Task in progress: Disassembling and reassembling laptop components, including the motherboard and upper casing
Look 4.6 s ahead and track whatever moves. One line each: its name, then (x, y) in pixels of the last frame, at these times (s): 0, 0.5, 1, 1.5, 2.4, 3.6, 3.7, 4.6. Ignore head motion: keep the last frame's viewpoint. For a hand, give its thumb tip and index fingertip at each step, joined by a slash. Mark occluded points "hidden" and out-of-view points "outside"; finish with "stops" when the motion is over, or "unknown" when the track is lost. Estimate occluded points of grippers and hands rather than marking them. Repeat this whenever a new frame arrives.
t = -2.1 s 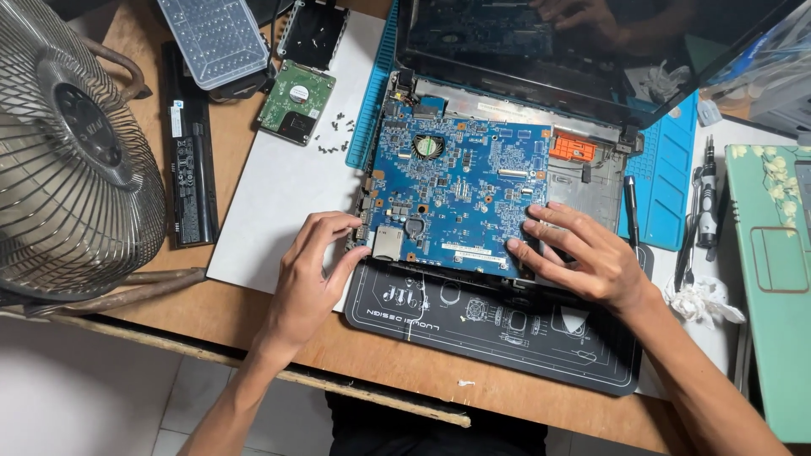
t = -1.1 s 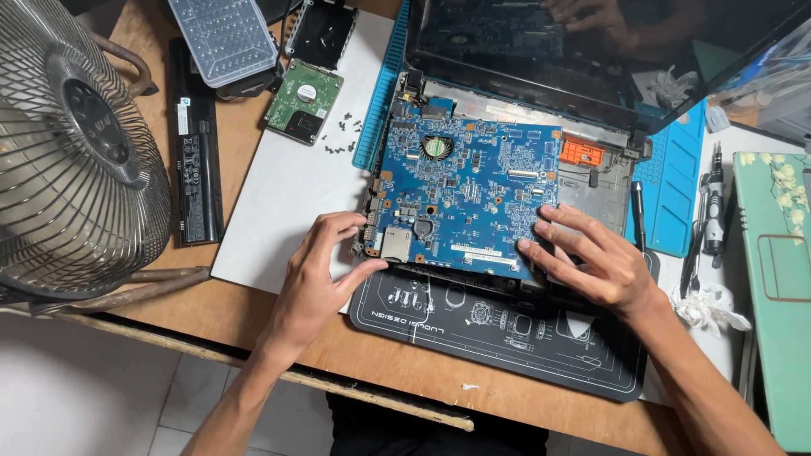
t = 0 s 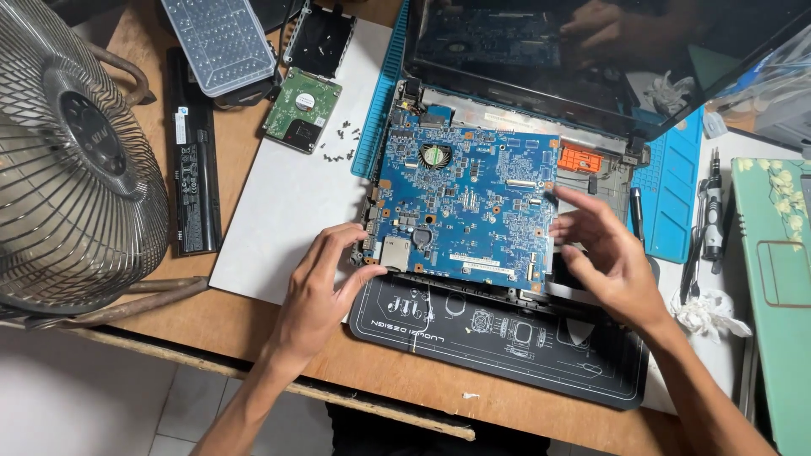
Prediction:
left hand: (381, 267)/(366, 233) (384, 267)/(369, 238) (381, 267)/(368, 238) (378, 268)/(369, 235) (378, 266)/(373, 232) (435, 253)/(496, 236) (470, 235)/(533, 229) (497, 211)/(548, 207)
right hand: (563, 253)/(561, 190) (546, 230)/(544, 198) (544, 231)/(542, 202) (544, 233)/(541, 205) (539, 234)/(542, 204) (553, 222)/(536, 204) (556, 222)/(538, 207) (576, 286)/(568, 281)

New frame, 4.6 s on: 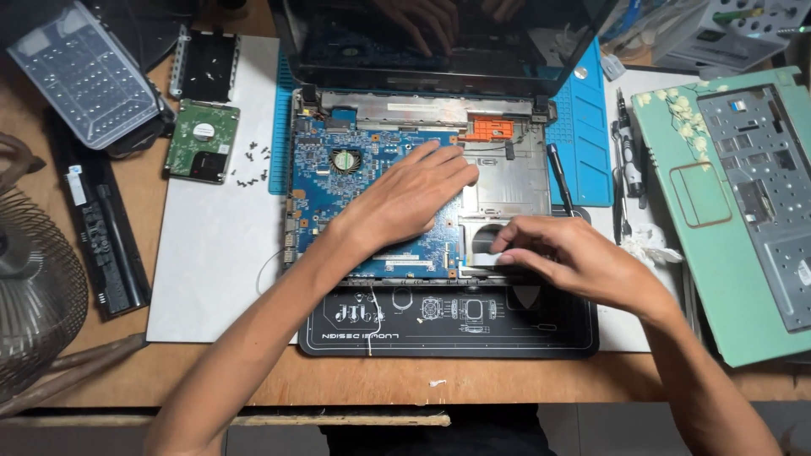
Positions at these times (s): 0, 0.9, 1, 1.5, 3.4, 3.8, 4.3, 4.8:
left hand: (423, 198)/(470, 182) (290, 95)/(289, 98) (296, 99)/(291, 99) (294, 102)/(290, 91) (300, 105)/(292, 91) (301, 107)/(293, 92) (350, 116)/(354, 98) (425, 234)/(449, 231)
right hand: (502, 255)/(495, 252) (401, 158)/(379, 151) (381, 133)/(348, 125) (360, 124)/(321, 120) outside/(453, 8) (418, 39)/(437, 40) (473, 11)/(519, 53) (476, 267)/(483, 252)

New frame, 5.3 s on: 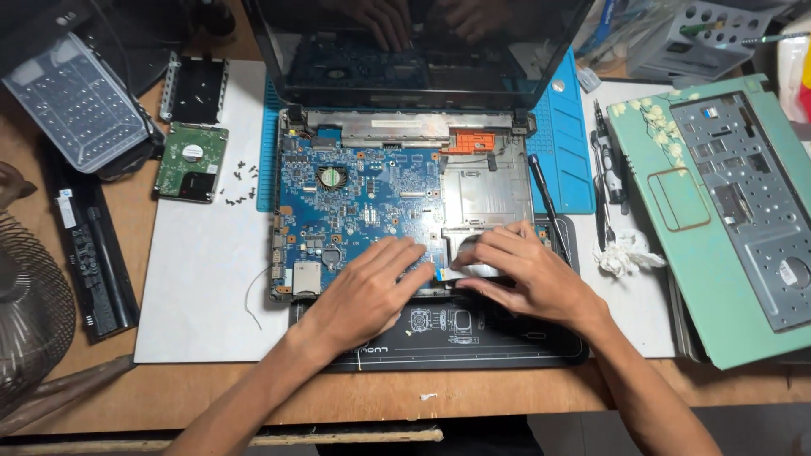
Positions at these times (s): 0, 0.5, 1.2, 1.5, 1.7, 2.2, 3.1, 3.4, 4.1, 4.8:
left hand: (414, 277)/(434, 269) (423, 288)/(437, 276) (423, 289)/(437, 275) (422, 290)/(437, 274) (422, 289)/(438, 273) (422, 289)/(438, 273) (420, 293)/(438, 273) (418, 284)/(432, 273) (418, 283)/(432, 274) (421, 291)/(438, 275)

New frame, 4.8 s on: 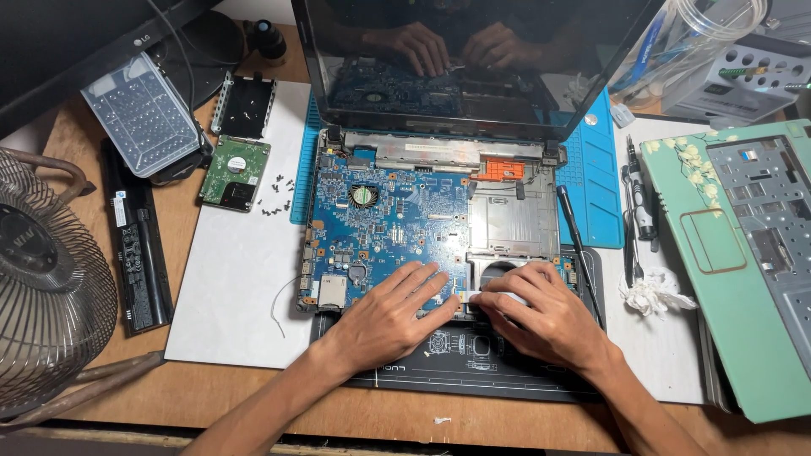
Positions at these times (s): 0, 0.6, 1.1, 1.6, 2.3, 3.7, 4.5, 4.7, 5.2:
right hand: (488, 304)/(479, 305) (489, 304)/(479, 304) (489, 304)/(480, 304) (490, 303)/(482, 304) (489, 302)/(479, 302) (489, 302)/(475, 301) (474, 326)/(474, 305) stops

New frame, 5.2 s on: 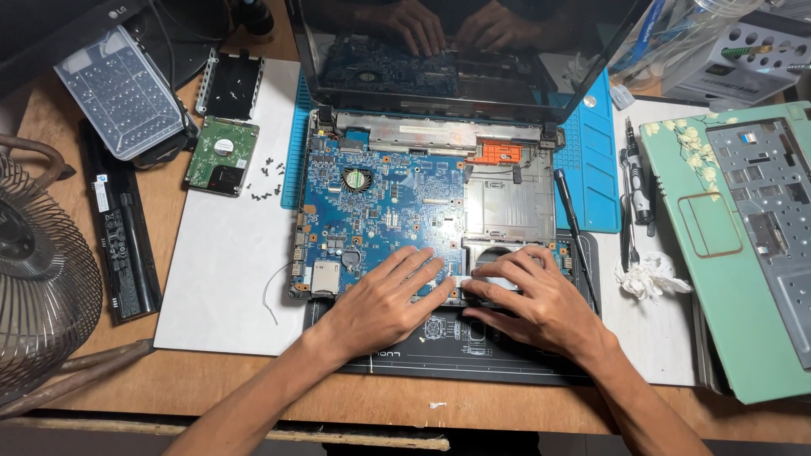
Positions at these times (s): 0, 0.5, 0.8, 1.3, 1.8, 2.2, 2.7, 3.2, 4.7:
black screwdriver with blue cap: (570, 214) (570, 214) (570, 214) (570, 214) (570, 214) (570, 214) (570, 214) (575, 210) (469, 225)
left hand: (434, 304)/(453, 282) (434, 303)/(453, 283) (434, 304)/(453, 282) (436, 305)/(454, 283) (439, 305)/(452, 285) (437, 307)/(452, 284) (434, 300)/(448, 279) (430, 302)/(443, 276) (415, 263)/(415, 252)
right hand: (471, 306)/(468, 290) (472, 305)/(468, 291) (471, 305)/(467, 291) (471, 305)/(468, 291) (471, 305)/(467, 291) (467, 311)/(467, 291) (491, 278)/(487, 265) (570, 218)/(579, 196) (483, 214)/(499, 193)

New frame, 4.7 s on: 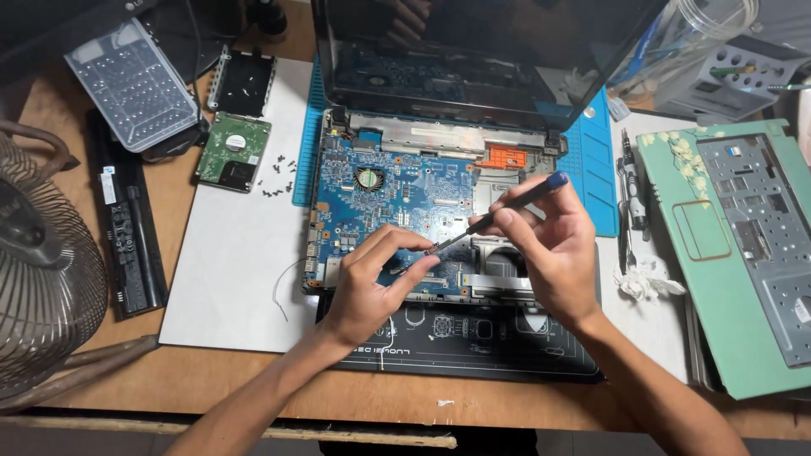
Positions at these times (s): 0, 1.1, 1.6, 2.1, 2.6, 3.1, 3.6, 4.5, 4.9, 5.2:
black screwdriver with blue cap: (488, 220) (474, 187) (496, 169) (492, 166) (487, 168) (477, 126) (403, 81) (324, 74) stops
left hand: (432, 258)/(433, 247) (382, 213)/(389, 206) (389, 218)/(387, 210) (380, 214)/(387, 208) (387, 217)/(390, 210) (382, 213)/(360, 166) (340, 185)/(342, 164) (349, 194)/(349, 173) stops
right hand: (500, 211)/(514, 191) (471, 192)/(484, 169) (507, 169)/(526, 149) (508, 165)/(525, 142) (497, 168)/(528, 140) (478, 125)/(553, 74) (413, 76)/(467, 28) (334, 81)/(339, 26) (314, 69)/(343, 28) (324, 60)/(345, 28)

